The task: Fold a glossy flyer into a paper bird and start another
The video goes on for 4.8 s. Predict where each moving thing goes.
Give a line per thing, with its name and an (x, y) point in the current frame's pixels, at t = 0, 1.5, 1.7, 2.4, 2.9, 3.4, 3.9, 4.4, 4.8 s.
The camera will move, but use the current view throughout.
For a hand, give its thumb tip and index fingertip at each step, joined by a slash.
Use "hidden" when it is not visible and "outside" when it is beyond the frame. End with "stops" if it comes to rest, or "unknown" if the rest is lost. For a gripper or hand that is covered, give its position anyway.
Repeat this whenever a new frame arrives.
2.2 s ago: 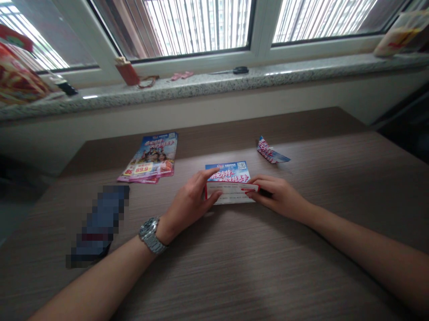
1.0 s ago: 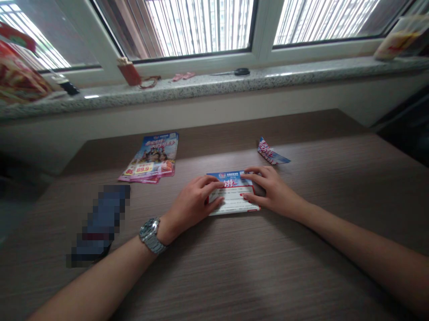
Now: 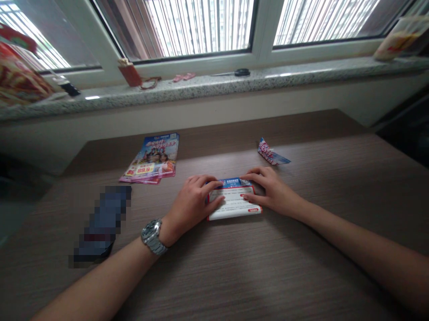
left hand: (222, 198)/(224, 186) (219, 192)/(219, 180) (219, 192)/(219, 180) (216, 189)/(217, 180) stops
right hand: (245, 196)/(239, 180) (243, 186)/(244, 181) stops

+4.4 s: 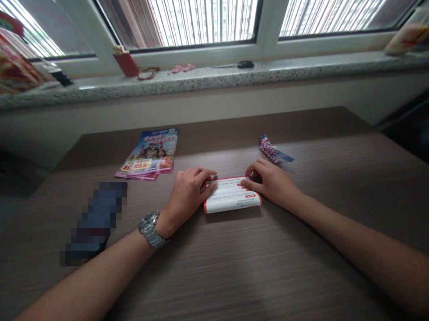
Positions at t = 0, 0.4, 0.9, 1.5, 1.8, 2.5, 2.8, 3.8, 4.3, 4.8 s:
left hand: (215, 184)/(217, 176) (215, 184)/(217, 176) (215, 184)/(217, 176) (215, 183)/(218, 178) (215, 184)/(221, 179) (216, 185)/(221, 182) (219, 191)/(228, 188) (217, 194)/(233, 189) (217, 194)/(234, 189) (216, 191)/(235, 181)
right hand: (244, 181)/(248, 178) (244, 181)/(248, 178) (244, 181)/(248, 178) (243, 181)/(248, 178) (242, 182)/(242, 177) (243, 184)/(233, 181) (242, 182)/(233, 181) (242, 185)/(234, 185) (241, 190)/(232, 185) (240, 200)/(230, 193)

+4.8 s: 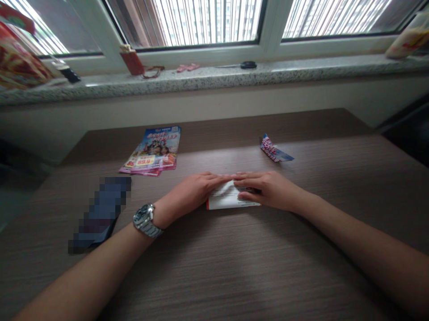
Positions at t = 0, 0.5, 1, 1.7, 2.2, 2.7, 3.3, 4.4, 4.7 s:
left hand: (217, 188)/(236, 178) (228, 192)/(236, 181) (230, 200)/(236, 184) (229, 201)/(236, 183) (231, 206)/(236, 184) (232, 207)/(237, 184) (230, 211)/(236, 185) (232, 210)/(237, 185) (232, 208)/(236, 184)
right hand: (240, 197)/(231, 189) (240, 198)/(231, 188) (240, 198)/(231, 186) (241, 205)/(231, 184) stops

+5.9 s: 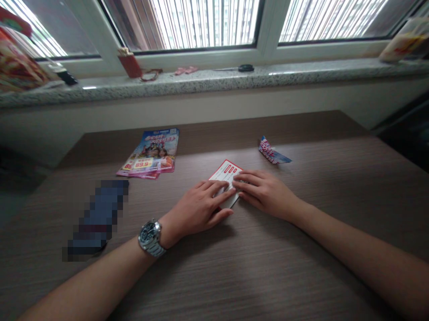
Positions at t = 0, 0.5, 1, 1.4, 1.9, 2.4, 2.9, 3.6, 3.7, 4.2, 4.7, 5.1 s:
glossy flyer with red-bordered white back: (227, 185) (229, 194) stops
left hand: (232, 212)/(238, 191) (218, 196)/(228, 179) (222, 200)/(228, 180) (217, 193)/(228, 181) (217, 192)/(228, 180) (229, 209)/(243, 199) (229, 209)/(241, 191) (219, 197)/(238, 190) (218, 197)/(238, 188) (217, 197)/(237, 188) (218, 198)/(238, 189) (218, 201)/(238, 191)
right hand: (241, 195)/(234, 187) (244, 195)/(230, 191) (245, 185)/(242, 184) (244, 185)/(242, 185) (244, 185)/(242, 185) (244, 184)/(243, 185) (245, 187)/(246, 186) (247, 194)/(248, 195) (247, 198)/(249, 198) (250, 211)/(251, 212) (252, 211)/(253, 211) (246, 192)/(246, 191)

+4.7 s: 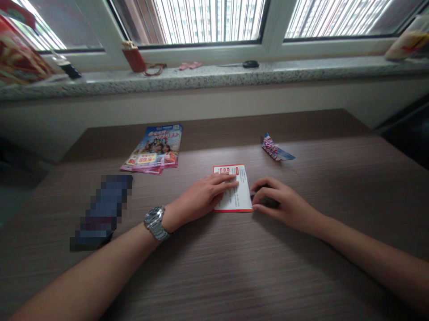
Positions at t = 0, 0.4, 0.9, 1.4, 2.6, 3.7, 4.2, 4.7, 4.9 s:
left hand: (221, 194)/(241, 185) (221, 196)/(241, 187) (229, 202)/(246, 196) (243, 225)/(256, 208) (243, 224)/(255, 208) (243, 227)/(252, 206) (243, 228)/(252, 206) (243, 225)/(251, 201) (242, 224)/(250, 200)
right hand: (256, 207)/(256, 207) (249, 187)/(250, 187) (248, 187)/(249, 187) (249, 185)/(249, 186) (244, 167)/(243, 167) (250, 185)/(250, 187) (250, 167)/(251, 170) (247, 171)/(249, 172) (245, 176)/(246, 176)

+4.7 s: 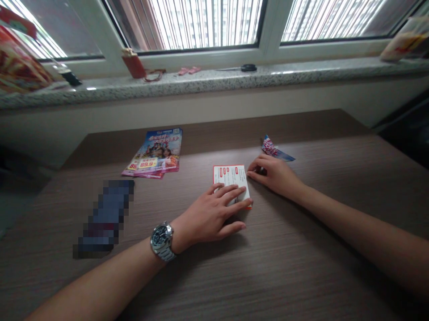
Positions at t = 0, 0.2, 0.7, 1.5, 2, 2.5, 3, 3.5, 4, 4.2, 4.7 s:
left hand: (246, 228)/(253, 203) (245, 227)/(252, 202) (229, 195)/(235, 176) (229, 199)/(231, 173) (229, 200)/(231, 173) unknown
right hand: (249, 173)/(250, 174) (246, 178)/(247, 178) (246, 178)/(247, 178) (250, 193)/(252, 193) (254, 209)/(256, 208) (250, 196)/(250, 194) (250, 196)/(248, 194) (250, 209)/(243, 195) stops

